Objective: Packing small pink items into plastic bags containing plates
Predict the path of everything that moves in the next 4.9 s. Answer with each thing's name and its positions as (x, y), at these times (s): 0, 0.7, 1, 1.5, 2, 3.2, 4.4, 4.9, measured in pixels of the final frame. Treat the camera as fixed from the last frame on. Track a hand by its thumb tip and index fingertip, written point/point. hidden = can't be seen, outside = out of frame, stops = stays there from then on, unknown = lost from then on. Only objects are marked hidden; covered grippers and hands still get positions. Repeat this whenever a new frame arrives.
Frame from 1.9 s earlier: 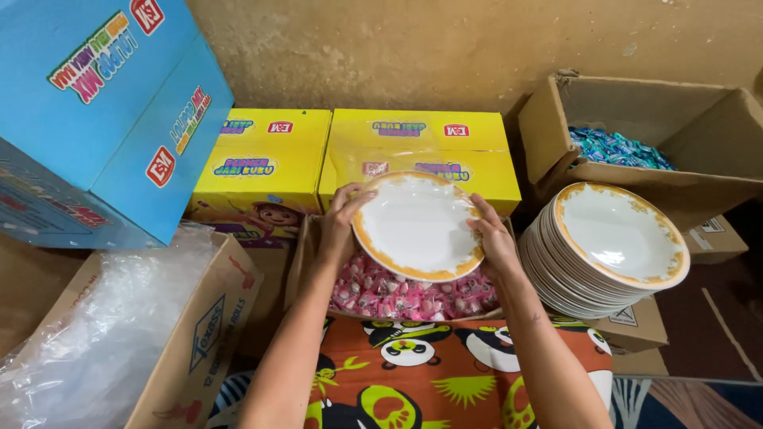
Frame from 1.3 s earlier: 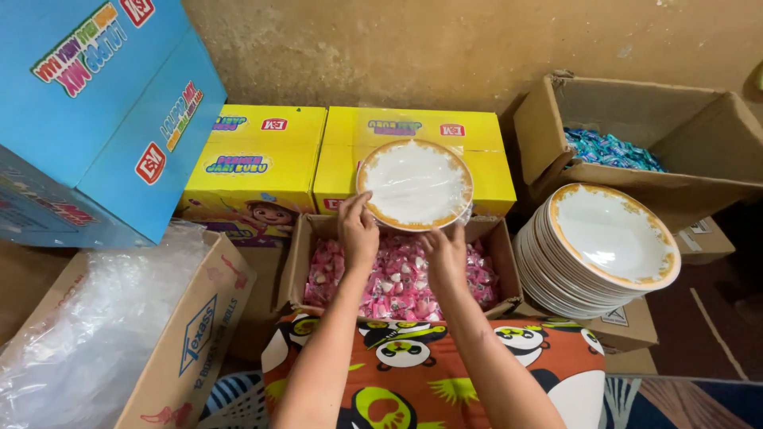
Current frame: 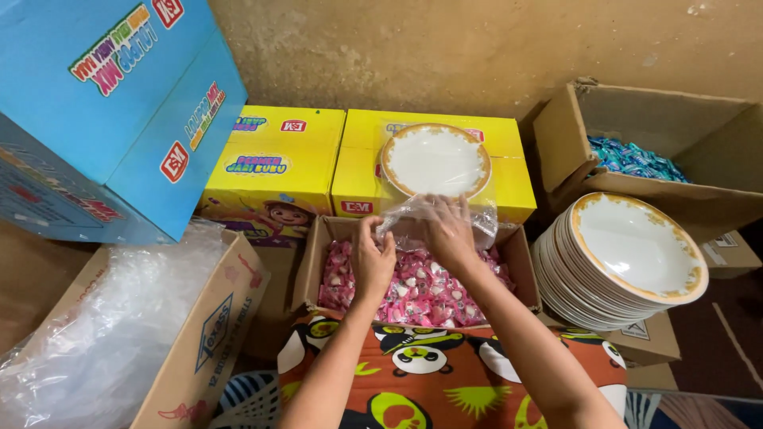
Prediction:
clear plastic bag: (436, 191) (436, 184) (430, 180) (438, 179) stops
left hand: (389, 239)/(383, 222) (389, 194)/(389, 190) (382, 178)/(383, 167) (404, 205)/(402, 199) (406, 193)/(413, 188) (403, 193)/(420, 177) (395, 191)/(411, 169) (367, 225)/(374, 213)
right hand: (419, 220)/(415, 207) (492, 195)/(491, 188) (483, 183)/(477, 173) (497, 207)/(502, 185) (470, 198)/(478, 181) (478, 201)/(487, 169) (493, 188)/(483, 165) (508, 241)/(498, 237)

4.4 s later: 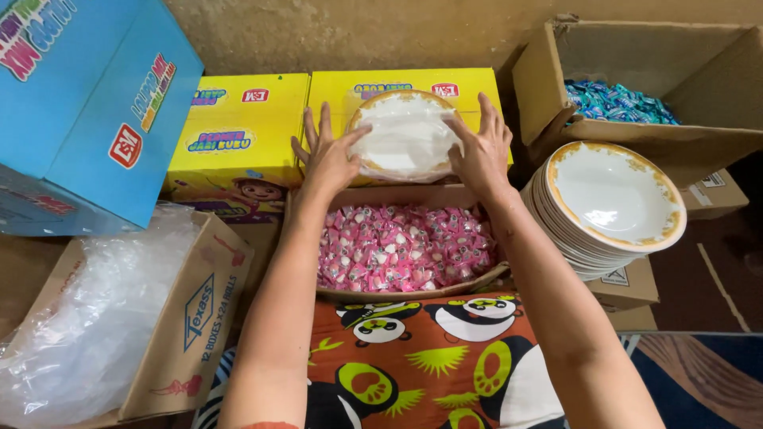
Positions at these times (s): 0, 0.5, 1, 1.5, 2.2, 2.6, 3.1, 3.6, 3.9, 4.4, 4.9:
handful of pink wrapped candies: hidden hidden hidden hidden (342, 245) (393, 160) stops
handful of pink wrapped candies: hidden hidden hidden hidden (451, 234) (431, 149) (414, 150) stops
left hand: (355, 158)/(370, 133) (327, 197)/(334, 183) (386, 269)/(390, 255) (381, 257)/(377, 245) (333, 232)/(332, 218) (394, 145)/(385, 143) (364, 235)/(370, 219) (350, 159)/(353, 130) (331, 198)/(338, 179) (380, 259)/(384, 248) (367, 241)/(366, 241)
right hand: (459, 147)/(447, 122) (474, 201)/(463, 198) (413, 261)/(415, 247) (420, 246)/(430, 240) (456, 220)/(445, 220) (439, 144)/(441, 123) (448, 226)/(440, 218) (444, 151)/(424, 123) (464, 179)/(454, 182) (430, 255)/(430, 249) (445, 237)/(446, 245)

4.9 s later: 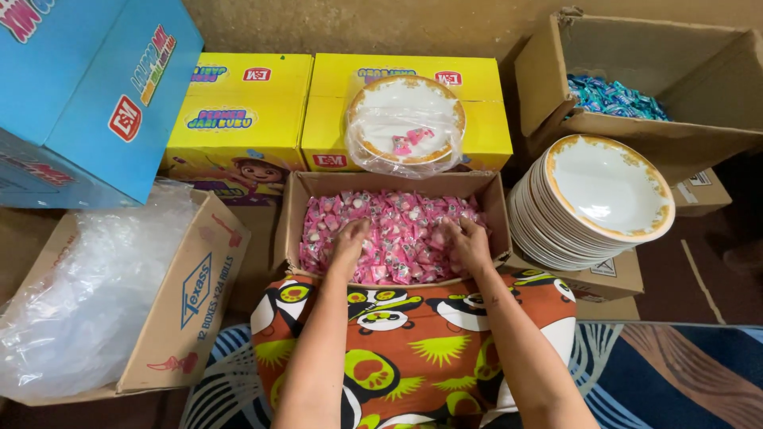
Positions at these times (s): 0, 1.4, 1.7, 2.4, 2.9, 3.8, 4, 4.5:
clear plastic bag: (405, 127) (405, 127) (405, 127) (405, 127) (410, 114) stops
left hand: (368, 222)/(367, 222) (373, 255)/(380, 244) (367, 249)/(378, 237) (343, 237)/(352, 234) (389, 114)/(394, 86) (369, 217)/(381, 206) (397, 257)/(395, 230) (368, 223)/(368, 206)
right hand: (444, 221)/(445, 228) (431, 249)/(424, 233) (436, 239)/(432, 230) (444, 198)/(434, 174) (431, 112)/(424, 90) (439, 217)/(431, 217) (419, 252)/(411, 228) (443, 213)/(436, 218)

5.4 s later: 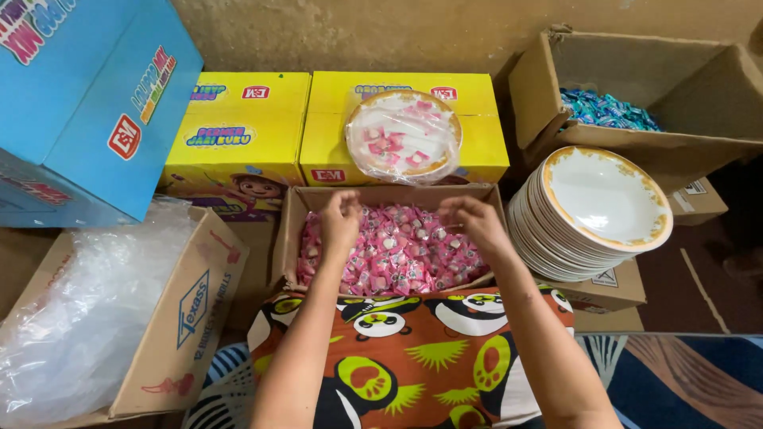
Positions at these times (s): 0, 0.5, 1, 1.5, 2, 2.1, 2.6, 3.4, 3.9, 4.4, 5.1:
handful of pink wrapped candies: hidden hidden (356, 253) (373, 202) hidden hidden hidden hidden hidden hidden hidden
handful of pink wrapped candies: hidden hidden (441, 247) (439, 215) hidden hidden hidden hidden hidden hidden hidden
handful of pink wrapped candies: hidden hidden hidden hidden hidden hidden (366, 255) (387, 171) hidden hidden hidden
handful of pink wrapped candies: hidden hidden hidden hidden hidden hidden (436, 252) (447, 176) hidden hidden hidden
left hand: (352, 212)/(358, 194) (376, 261)/(376, 248) (361, 242)/(359, 243) (381, 205)/(386, 204) (366, 208)/(365, 203) (371, 251)/(376, 242) (378, 259)/(373, 249) (387, 174)/(383, 157) (377, 251)/(381, 243) (371, 257)/(377, 243) (371, 241)/(371, 227)
right hand: (456, 220)/(444, 204) (421, 270)/(416, 258) (437, 238)/(435, 241) (449, 216)/(440, 200) (454, 209)/(444, 199) (433, 244)/(424, 232) (423, 252)/(421, 244) (459, 172)/(452, 147) (436, 245)/(431, 239) (438, 250)/(434, 241) (454, 246)/(446, 228)

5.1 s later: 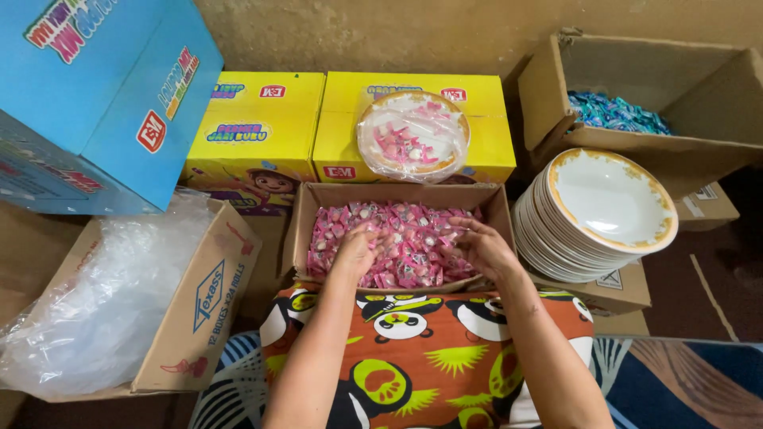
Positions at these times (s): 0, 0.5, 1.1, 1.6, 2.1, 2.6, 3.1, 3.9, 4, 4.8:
left hand: (377, 231)/(377, 218) (373, 190)/(377, 181) (374, 258)/(384, 242) (361, 245)/(358, 220) (409, 149)/(400, 122) (386, 262)/(388, 242) (375, 242)/(371, 220) (382, 175)/(381, 163) (379, 218)/(375, 203) (373, 230)/(371, 228)
right hand: (456, 237)/(449, 220) (463, 185)/(454, 178) (440, 245)/(435, 238) (449, 238)/(446, 218) (445, 131)/(462, 113) (439, 253)/(435, 239) (442, 235)/(439, 223) (459, 183)/(453, 170) (453, 216)/(445, 206) (442, 236)/(440, 231)

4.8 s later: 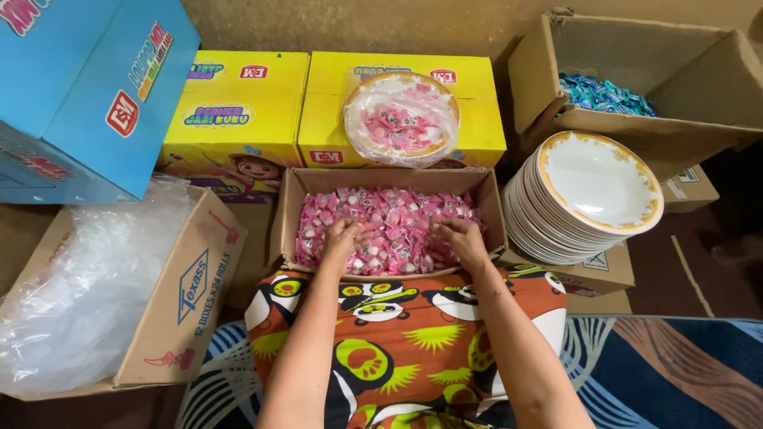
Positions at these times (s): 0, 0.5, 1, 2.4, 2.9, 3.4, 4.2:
left hand: (362, 222)/(361, 220) (353, 222)/(355, 218) (391, 129)/(389, 108) (358, 216)/(362, 207) (376, 213)/(372, 189) (365, 168)/(371, 155) (362, 226)/(361, 216)
right hand: (433, 227)/(431, 222) (416, 247)/(411, 239) (442, 122)/(448, 119) (451, 204)/(440, 203) (452, 218)/(442, 194) (458, 175)/(448, 162) (439, 213)/(439, 223)

